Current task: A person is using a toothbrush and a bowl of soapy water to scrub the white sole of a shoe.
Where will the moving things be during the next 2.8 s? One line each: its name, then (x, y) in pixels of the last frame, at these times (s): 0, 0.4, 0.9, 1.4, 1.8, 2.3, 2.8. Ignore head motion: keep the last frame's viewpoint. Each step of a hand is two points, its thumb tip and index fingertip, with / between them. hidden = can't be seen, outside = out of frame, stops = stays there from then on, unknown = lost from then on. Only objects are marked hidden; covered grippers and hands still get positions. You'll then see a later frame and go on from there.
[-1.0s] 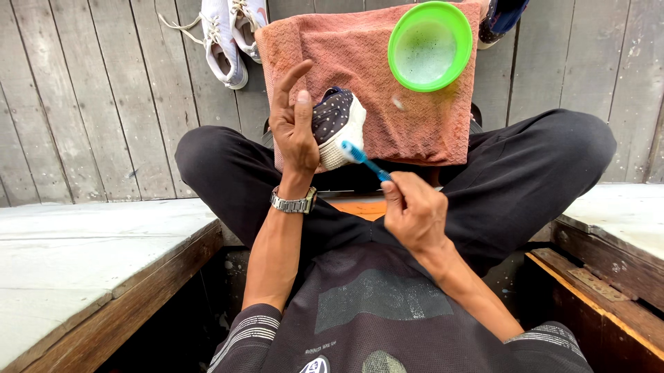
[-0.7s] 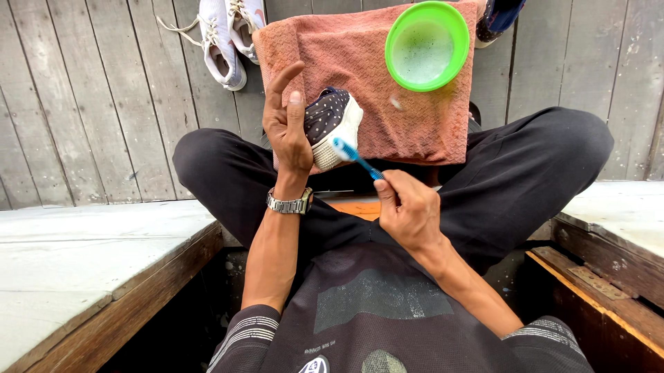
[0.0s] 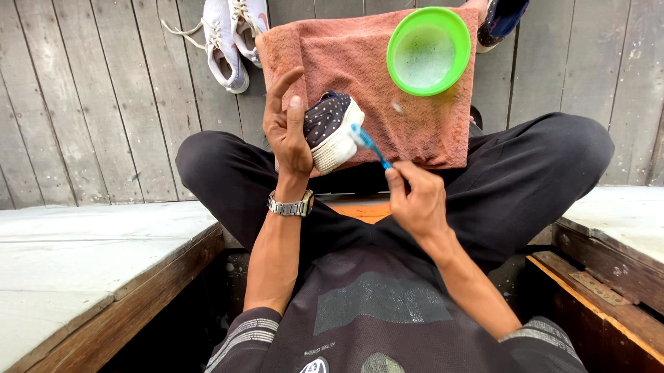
navy polka-dot shoe with white sole: (332, 131) (328, 133) (329, 132) (326, 133) (319, 128) stops
blue toothbrush: (376, 150) (364, 154) (365, 145) (357, 145) (359, 139) (360, 131) (363, 129)
left hand: (295, 98)/(295, 73) (288, 99)/(288, 74) (292, 106)/(284, 72) (292, 114)/(281, 72) (276, 106)/(263, 69) (272, 111)/(261, 72) (270, 110)/(262, 71)
right hand: (389, 173)/(390, 178) (376, 175)/(372, 183) (371, 165)/(366, 175) (367, 161)/(361, 171) (365, 156)/(361, 163) (368, 148)/(361, 155) (367, 147)/(361, 156)

